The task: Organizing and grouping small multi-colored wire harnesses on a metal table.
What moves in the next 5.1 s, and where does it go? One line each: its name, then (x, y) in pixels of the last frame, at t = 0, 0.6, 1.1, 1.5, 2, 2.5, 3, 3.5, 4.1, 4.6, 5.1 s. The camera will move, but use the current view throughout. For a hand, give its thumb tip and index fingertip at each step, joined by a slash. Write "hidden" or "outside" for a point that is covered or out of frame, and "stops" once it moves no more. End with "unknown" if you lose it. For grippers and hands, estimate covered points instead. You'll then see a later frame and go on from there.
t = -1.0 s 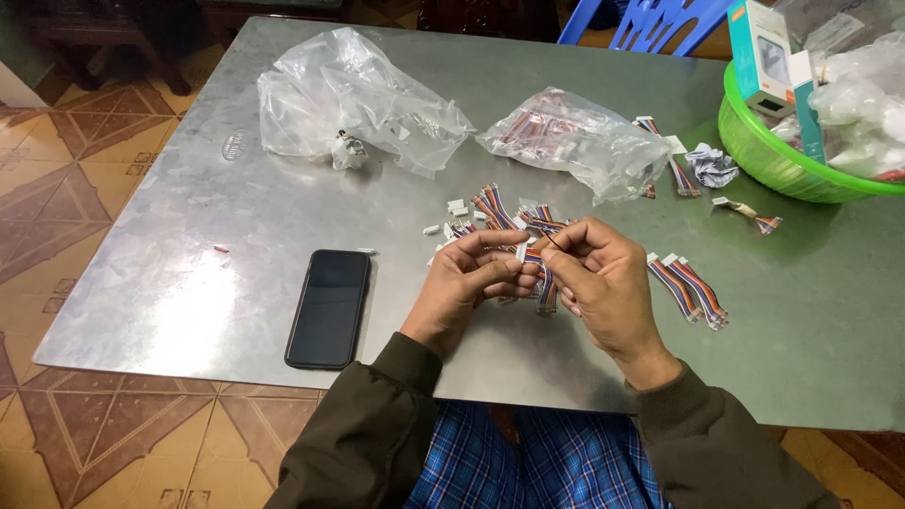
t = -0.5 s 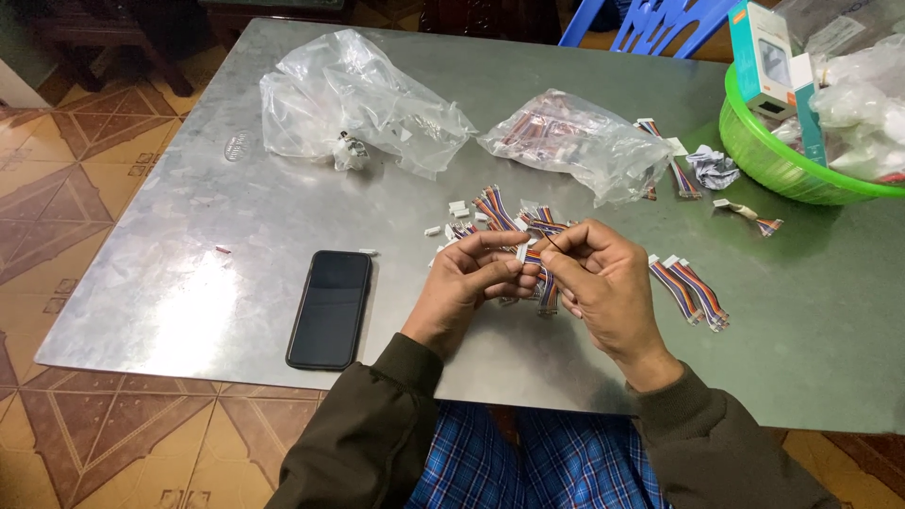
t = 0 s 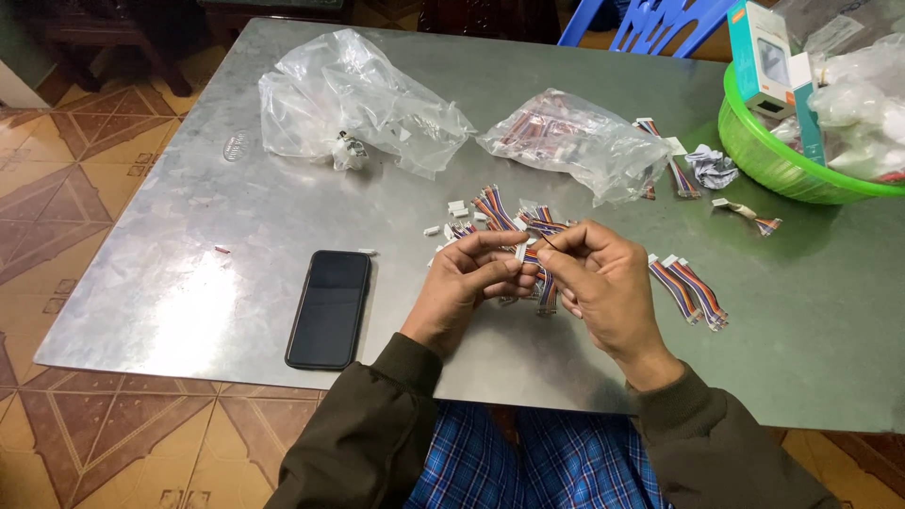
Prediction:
left hand: (518, 264)/(525, 236) (517, 264)/(524, 235) (519, 265)/(525, 236) (519, 266)/(525, 237) (516, 263)/(523, 235) (510, 248)/(522, 241) (512, 248)/(514, 250) (512, 249)/(518, 250) (520, 267)/(526, 241) stops
right hand: (542, 254)/(543, 255) (538, 253)/(539, 253) (542, 254)/(543, 256) (537, 254)/(539, 259) (547, 252)/(541, 249) (532, 259)/(535, 260) (528, 269)/(526, 269) (533, 259)/(538, 265) (550, 257)/(551, 261) stops

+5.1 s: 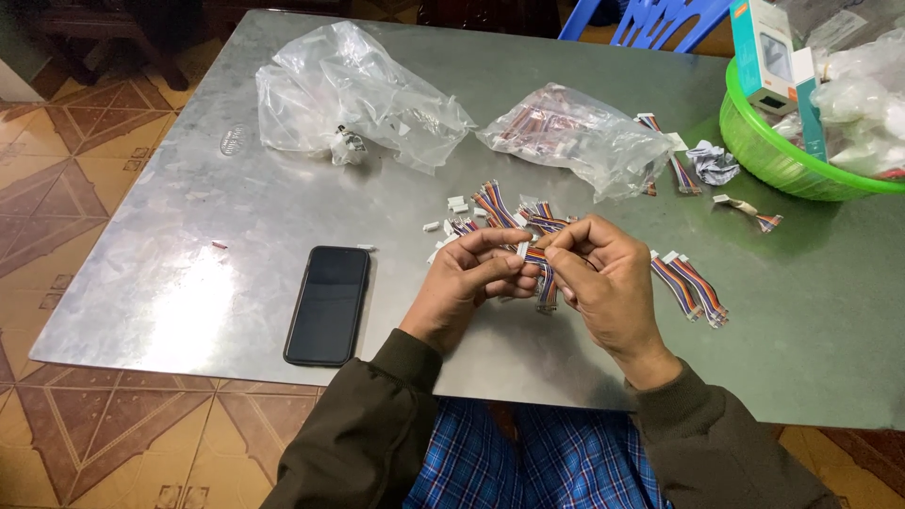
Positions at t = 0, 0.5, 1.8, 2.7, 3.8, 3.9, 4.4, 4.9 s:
left hand: (518, 260)/(526, 234) (518, 260)/(526, 236) (517, 259)/(525, 232) (521, 261)/(529, 235) (518, 257)/(521, 232) (519, 256)/(522, 231) (509, 243)/(522, 231) (510, 245)/(516, 239)
right hand: (555, 253)/(557, 255) (551, 252)/(555, 254) (549, 250)/(551, 252) (547, 249)/(545, 254) (536, 255)/(533, 260) stops

